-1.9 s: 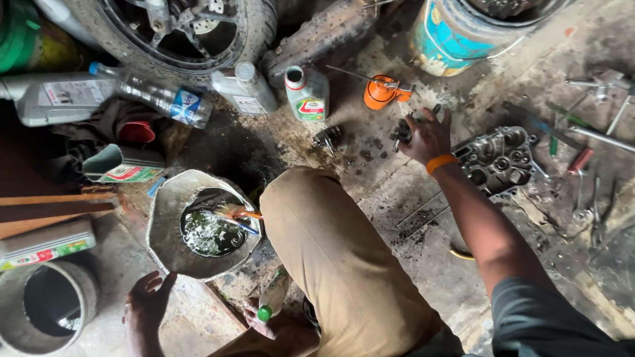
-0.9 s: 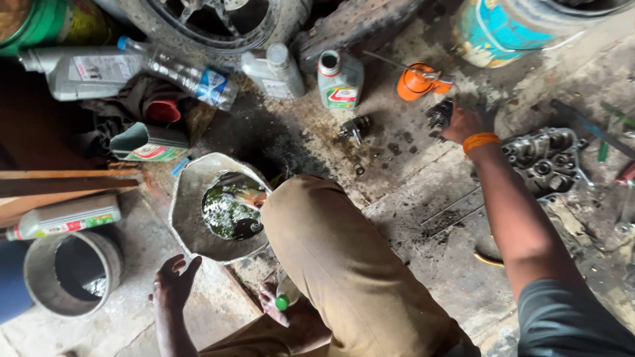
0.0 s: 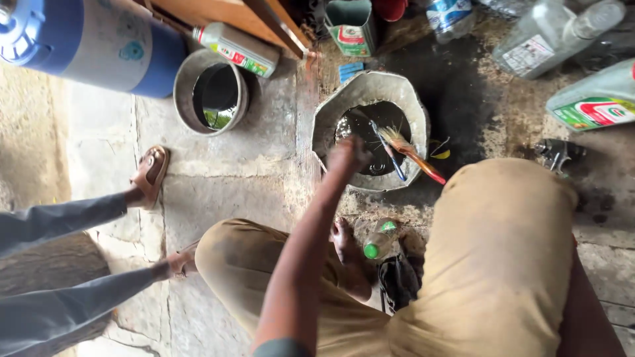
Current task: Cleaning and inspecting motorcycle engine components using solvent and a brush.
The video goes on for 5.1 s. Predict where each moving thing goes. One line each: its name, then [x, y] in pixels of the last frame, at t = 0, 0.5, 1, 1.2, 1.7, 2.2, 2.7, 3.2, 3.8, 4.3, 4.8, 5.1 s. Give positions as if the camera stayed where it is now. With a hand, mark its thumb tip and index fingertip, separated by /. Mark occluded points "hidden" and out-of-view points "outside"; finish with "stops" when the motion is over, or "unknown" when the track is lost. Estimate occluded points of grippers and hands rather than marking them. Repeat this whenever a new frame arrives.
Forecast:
orange-handled paintbrush: [410, 153] [410, 153] [410, 153] [410, 153] [410, 153] [410, 153] [410, 153] [410, 153] [390, 156] [399, 143] [388, 150] [361, 169]
left hand: [368, 155]/[357, 149] [381, 164]/[370, 156] [384, 150]/[378, 142] [393, 163]/[383, 158] [349, 135]/[350, 132] [332, 133]/[331, 125] [330, 136]/[331, 125] [332, 126]/[325, 114] [348, 127]/[332, 118] [359, 140]/[356, 151] [335, 139]/[355, 142] [335, 137]/[351, 140]
right hand: [562, 203]/[561, 188] [594, 162]/[609, 153] unknown

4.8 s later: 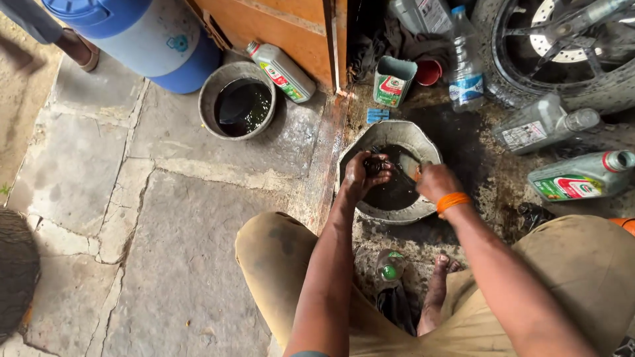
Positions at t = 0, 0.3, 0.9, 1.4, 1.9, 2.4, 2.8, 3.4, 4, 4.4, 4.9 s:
orange-handled paintbrush: [415, 172] [416, 172] [405, 173] [400, 174] [397, 172] [399, 176] [399, 180] [422, 165] [398, 174] [399, 192] [375, 203]
blue toothbrush: [400, 148] [400, 148] [400, 148] [400, 148] [400, 148] [400, 148] [400, 148] [400, 148] [400, 148] [400, 148] [393, 160]
left hand: [367, 152]/[385, 159] [359, 154]/[372, 159] [366, 162]/[375, 165] [358, 165]/[372, 164] [358, 162]/[370, 169] [360, 164]/[373, 168] [360, 164]/[373, 168] [355, 158]/[372, 165] [357, 164]/[368, 166] [374, 172]/[371, 166] [375, 161]/[377, 173]
right hand: [425, 177]/[425, 165] [431, 175]/[427, 165] [394, 179]/[395, 168] [395, 179]/[399, 176] [396, 183]/[396, 171] [395, 183]/[395, 174] [394, 182]/[397, 173] [412, 165]/[416, 161] [394, 178]/[395, 170] [396, 189]/[395, 189] [405, 186]/[403, 180]

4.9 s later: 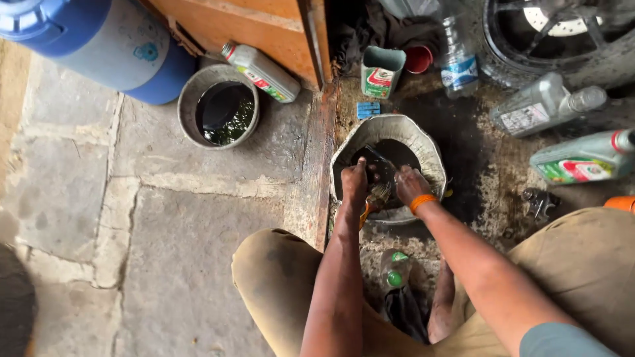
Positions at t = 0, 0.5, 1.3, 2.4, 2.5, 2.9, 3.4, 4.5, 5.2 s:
small round metal gear: [365, 174] [368, 173] [379, 164] [379, 159] [381, 158] [385, 158] [386, 159] [379, 147] [372, 149]
blue toothbrush: [384, 160] [392, 180] [400, 191] [399, 179] [405, 173] [397, 181] [397, 181] [388, 179] [392, 177]
left hand: [366, 162]/[370, 173] [359, 161]/[373, 163] [369, 147]/[390, 154] [362, 140]/[391, 143] [360, 142]/[389, 143] [367, 136]/[398, 143] [367, 138]/[394, 146] [354, 130]/[388, 130] [352, 132]/[376, 136]
right hand: [400, 183]/[396, 177] [412, 191]/[409, 183] [403, 196]/[396, 194] [414, 204]/[410, 182] [416, 198]/[411, 176] [409, 200]/[406, 180] [410, 208]/[403, 180] [410, 208]/[403, 183] [415, 201]/[410, 177]

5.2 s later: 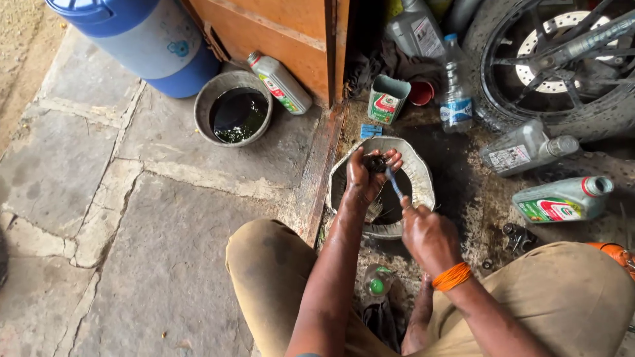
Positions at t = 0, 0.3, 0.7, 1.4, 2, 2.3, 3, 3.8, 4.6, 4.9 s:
small round metal gear: [375, 164] [383, 161] [383, 162] [384, 162] [386, 162] [386, 163] [382, 166] [392, 173] [389, 145] [377, 160]
blue toothbrush: [394, 183] [401, 174] [391, 174] [391, 176] [391, 176] [388, 185] [394, 175] [391, 176] [401, 205] [401, 205]
left hand: [358, 146]/[381, 152] [380, 146]/[394, 152] [368, 145]/[389, 155] [367, 142]/[396, 147] [366, 141]/[400, 149] [365, 141]/[401, 148] [357, 136]/[399, 154] [368, 139]/[407, 170] [402, 150]/[400, 151] [394, 168]/[390, 164]
right hand: [409, 214]/[408, 192] [412, 207]/[413, 189] [405, 216]/[405, 188] [406, 211]/[402, 184] [401, 209]/[401, 182] [401, 213]/[398, 187] [412, 214]/[406, 197] [404, 207]/[400, 190] [382, 243]/[389, 243] [368, 261]/[382, 254]

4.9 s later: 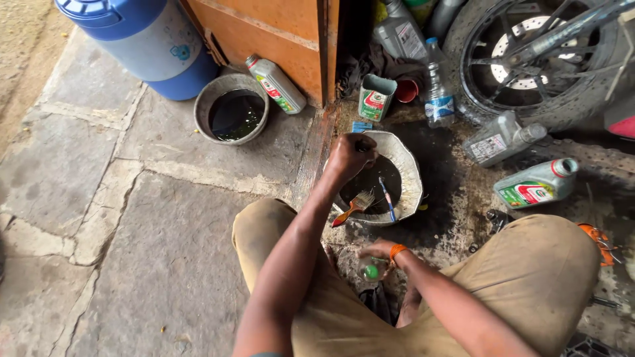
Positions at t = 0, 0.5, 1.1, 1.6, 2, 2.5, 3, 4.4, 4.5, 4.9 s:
small round metal gear: [363, 146] [348, 135] [384, 164] [384, 155] [382, 152] [384, 149] [386, 146] stops
clear bottle with green cap: [373, 268] [433, 180] [460, 136] [475, 133] [479, 132] [475, 134] [483, 133] [455, 146] [434, 169] [379, 265]
left hand: [378, 152]/[375, 149] [361, 128]/[361, 132] [389, 154]/[389, 157] [382, 141]/[390, 148] [374, 145]/[390, 141] [371, 144]/[386, 136] [379, 142]/[384, 141] [385, 144]/[388, 143] [386, 139]/[391, 143] [387, 138]/[392, 142]
right hand: [358, 254]/[371, 249] [430, 169]/[423, 164] [449, 145]/[480, 117] [465, 141]/[498, 115] [466, 139]/[502, 116] [462, 143]/[506, 116] [470, 139]/[514, 118] [462, 150]/[462, 149] [445, 166]/[441, 166] [382, 252]/[378, 257]

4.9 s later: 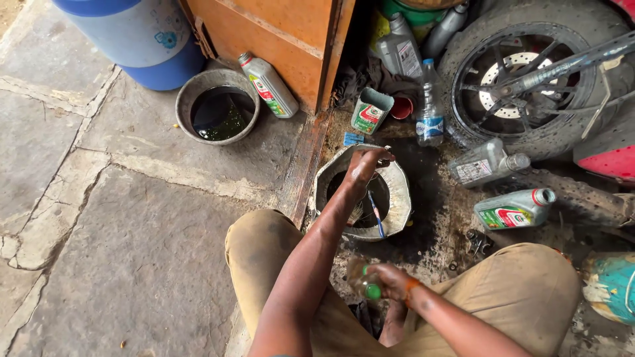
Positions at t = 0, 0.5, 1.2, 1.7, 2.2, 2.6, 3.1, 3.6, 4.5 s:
small round metal gear: [383, 159] [385, 160] [394, 178] [399, 176] [456, 165] [490, 237] [515, 291] [531, 325] [520, 328]
left hand: [387, 154]/[391, 158] [392, 150]/[389, 167] [398, 155]/[395, 180] [379, 148]/[393, 177] [366, 134]/[366, 154] [358, 150]/[344, 144] [372, 154]/[358, 157] [351, 171]/[338, 165] [362, 182]/[349, 170]
right hand: [368, 266]/[362, 270] [364, 267]/[366, 270] [398, 181]/[394, 170] [399, 184]/[398, 166] [431, 173]/[451, 153] [395, 194]/[402, 173] [609, 197]/outside [528, 318]/[540, 323] [478, 247]/[480, 248]

